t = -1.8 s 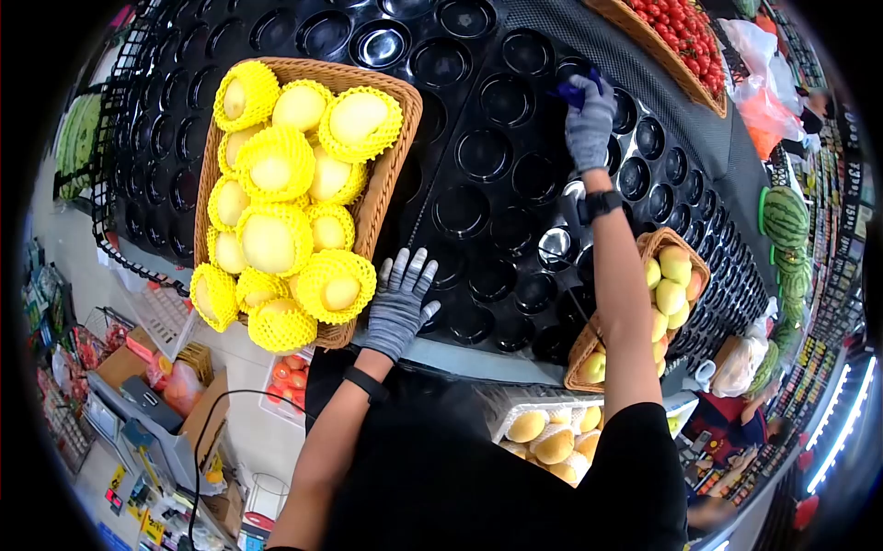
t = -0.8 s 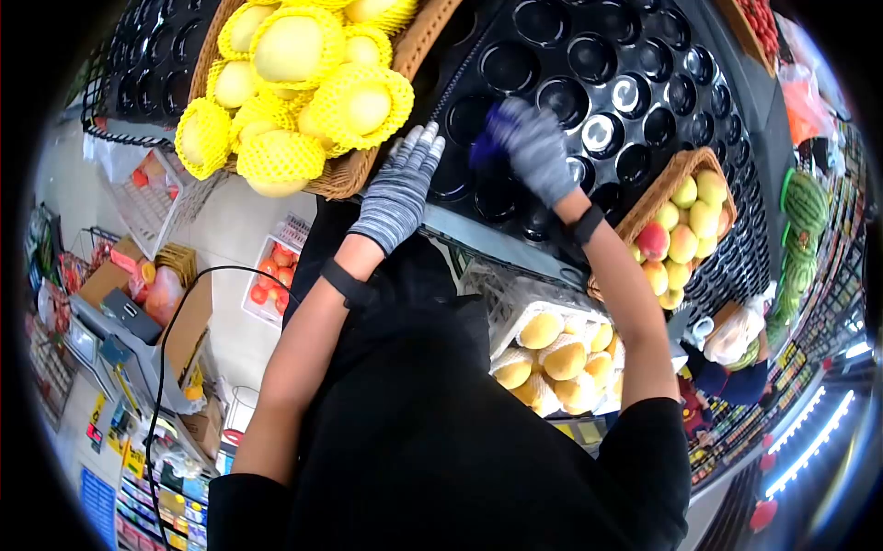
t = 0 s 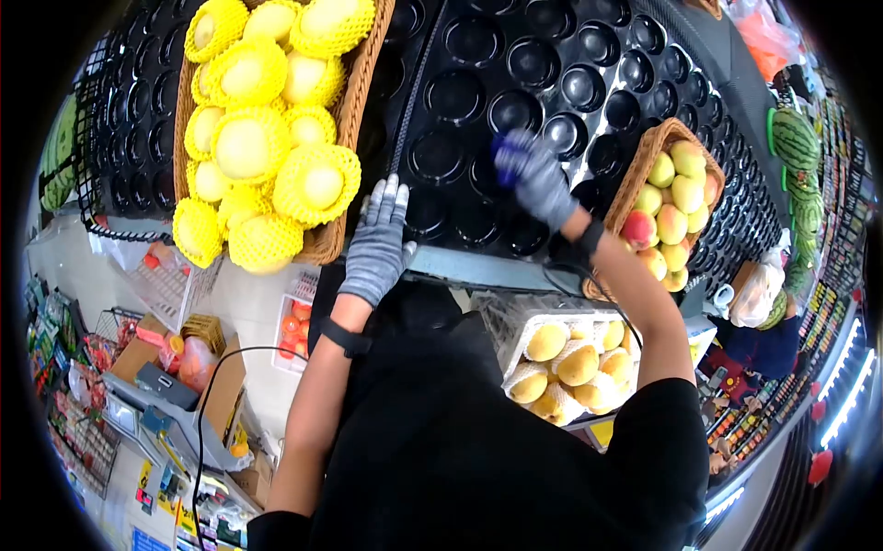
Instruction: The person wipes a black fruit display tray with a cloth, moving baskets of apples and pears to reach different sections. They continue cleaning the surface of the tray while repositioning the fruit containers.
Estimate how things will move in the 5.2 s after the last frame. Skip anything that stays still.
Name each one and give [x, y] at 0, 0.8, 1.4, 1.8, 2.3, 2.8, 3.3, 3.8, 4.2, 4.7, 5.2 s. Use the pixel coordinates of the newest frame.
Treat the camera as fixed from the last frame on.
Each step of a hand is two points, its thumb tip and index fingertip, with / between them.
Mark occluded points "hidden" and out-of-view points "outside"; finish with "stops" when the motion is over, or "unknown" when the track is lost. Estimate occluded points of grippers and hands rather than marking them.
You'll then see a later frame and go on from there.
purple cleaning cloth: [505, 158] outside [507, 178] [486, 256] [552, 207] [621, 32] [617, 19] [632, 43] [559, 165] [516, 243] [550, 255]
right hand: [515, 159]/[500, 150] outside [524, 169]/[506, 159] [493, 265]/[480, 257] [556, 211]/[558, 193] [629, 31]/[630, 28] [623, 18]/[630, 10] [631, 51]/[636, 41] [553, 174]/[561, 158] [517, 239]/[526, 225] [557, 256]/[568, 247]

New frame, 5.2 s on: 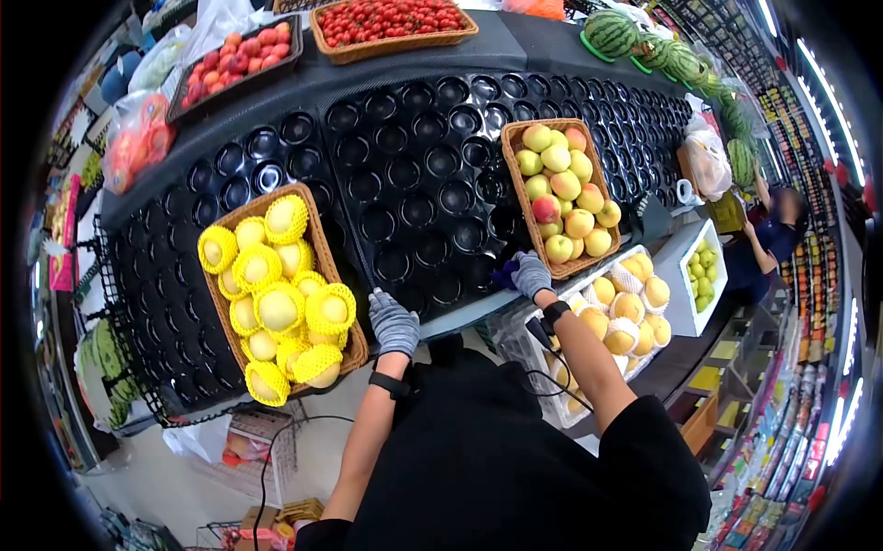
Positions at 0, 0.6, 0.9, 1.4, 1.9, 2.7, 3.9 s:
purple cleaning cloth: [508, 273] [583, 293] [583, 283] [573, 263] [517, 259] [530, 264] [491, 179]
wicker basket of green-red apples: [563, 193] [562, 194] [562, 193] [512, 201] [432, 232] [404, 233] [404, 233]
left hand: [412, 312]/[384, 290] [544, 241]/[530, 243] [547, 235]/[530, 237] [471, 231]/[456, 231] [390, 292]/[376, 298] [526, 300]/[515, 269] [513, 296]/[508, 279]
right hand: [512, 270]/[514, 259] [586, 285]/[589, 278] [592, 274]/[592, 269] [579, 255]/[581, 244] [511, 249]/[507, 249] [528, 254]/[515, 255] [495, 184]/[494, 162]

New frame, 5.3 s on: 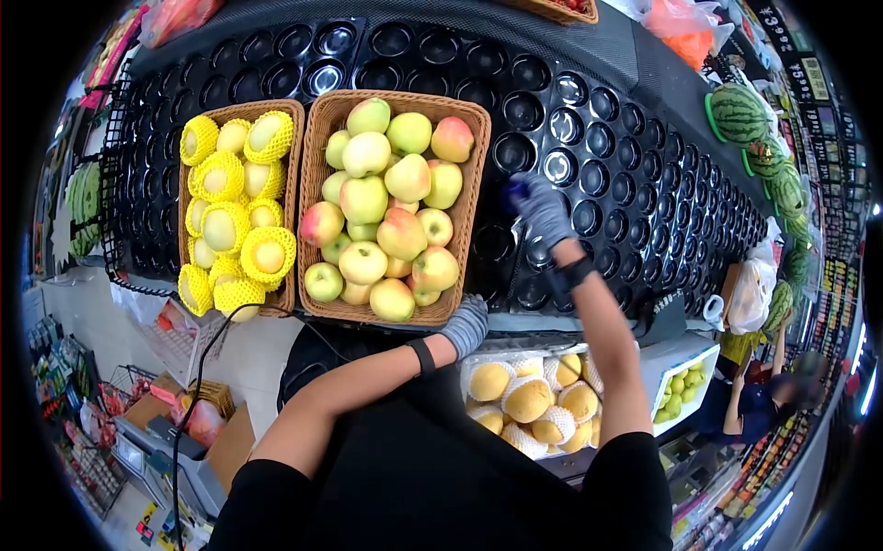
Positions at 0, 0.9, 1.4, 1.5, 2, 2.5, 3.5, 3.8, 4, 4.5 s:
purple cleaning cloth: [515, 194] [505, 160] [499, 309] [499, 302] [534, 178] [524, 103] [522, 72] [584, 93] [566, 84] [563, 83]
left hand: [477, 321]/[482, 303] [481, 323]/[478, 314] [472, 330]/[474, 318] [473, 328]/[476, 316] [472, 326]/[473, 314] [474, 323]/[476, 312] [474, 321]/[477, 313] [468, 329]/[476, 312] [472, 323]/[477, 313] [540, 224]/[556, 182]
right hand: [515, 195]/[516, 179] [504, 156]/[512, 151] [502, 324]/[491, 308] [502, 313]/[487, 301] [542, 178]/[536, 159] [536, 107]/[535, 82] [524, 73]/[524, 72] [581, 104]/[599, 87] [564, 96]/[563, 76] [569, 91]/[569, 83]

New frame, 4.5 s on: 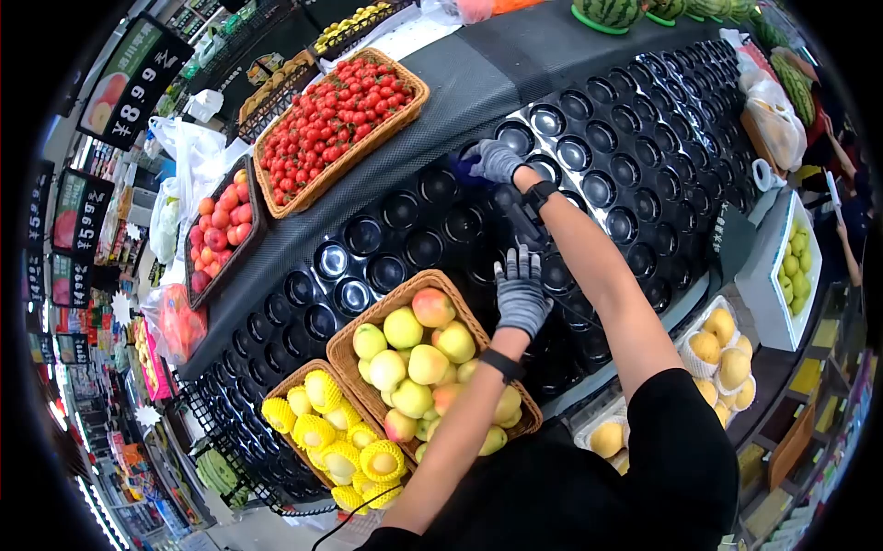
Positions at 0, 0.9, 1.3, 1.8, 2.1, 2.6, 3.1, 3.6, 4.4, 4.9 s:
purple cleaning cloth: [465, 167] [521, 192] [549, 206] [533, 218] [523, 225] [544, 272] [561, 242] [533, 280] [549, 287] [569, 310]
left hand: [550, 302]/[534, 256] [515, 260]/[492, 216] [524, 262]/[490, 210] [513, 264]/[491, 206] [512, 267]/[491, 206] [519, 264]/[490, 209] [516, 263]/[487, 209] [501, 257]/[487, 207] [515, 267]/[488, 206] [514, 261]/[488, 207]
right hand: [474, 168]/[470, 159] [501, 205]/[504, 198] [553, 211]/[552, 199] [517, 229]/[516, 226] [532, 223]/[534, 214] [552, 268]/[550, 263] [565, 233]/[564, 223] [534, 273]/[528, 260] [550, 274]/[552, 272] [569, 323]/[567, 305]

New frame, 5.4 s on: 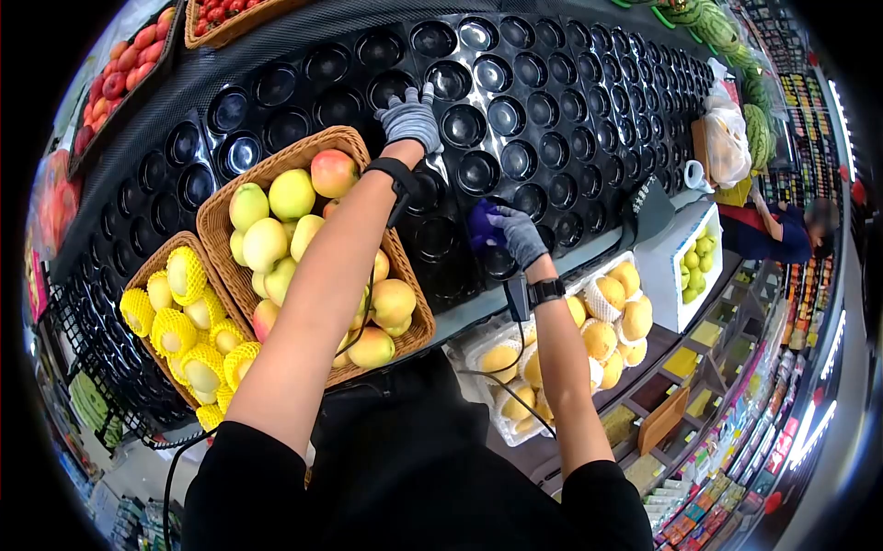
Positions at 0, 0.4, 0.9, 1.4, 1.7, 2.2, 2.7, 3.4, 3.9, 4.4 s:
purple cleaning cloth: [483, 225] [528, 227] [494, 263] [552, 241] [523, 232] [537, 234] [518, 192] [543, 185] [504, 159] [541, 159]
right hand: [488, 217]/[485, 208] [530, 230]/[538, 221] [501, 265]/[499, 261] [556, 243]/[562, 238] [537, 240]/[538, 229] [546, 236]/[544, 224] [528, 205]/[531, 190] [555, 179]/[552, 170] [524, 159]/[524, 153] [546, 173]/[550, 163]

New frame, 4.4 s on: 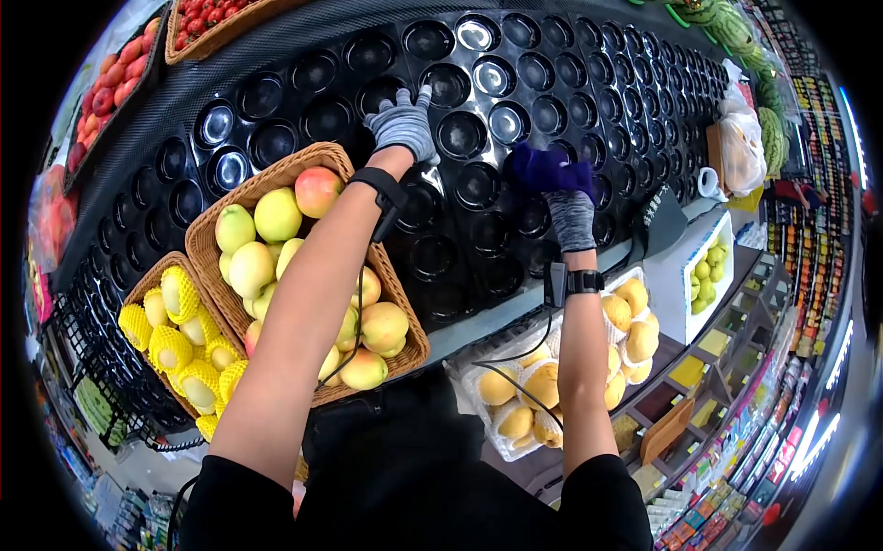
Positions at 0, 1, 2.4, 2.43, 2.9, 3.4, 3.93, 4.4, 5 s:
purple cleaning cloth: [546, 169] [515, 182] [478, 57] [482, 58] [486, 83] [469, 15] [473, 48] [419, 18] [423, 45]
right hand: [551, 185]/[556, 174] [517, 170]/[520, 166] [488, 67]/[484, 49] [491, 64]/[487, 49] [493, 63]/[491, 57] [471, 27]/[472, 5] [470, 34]/[475, 35] [432, 29]/[433, 17] [439, 34]/[443, 31]

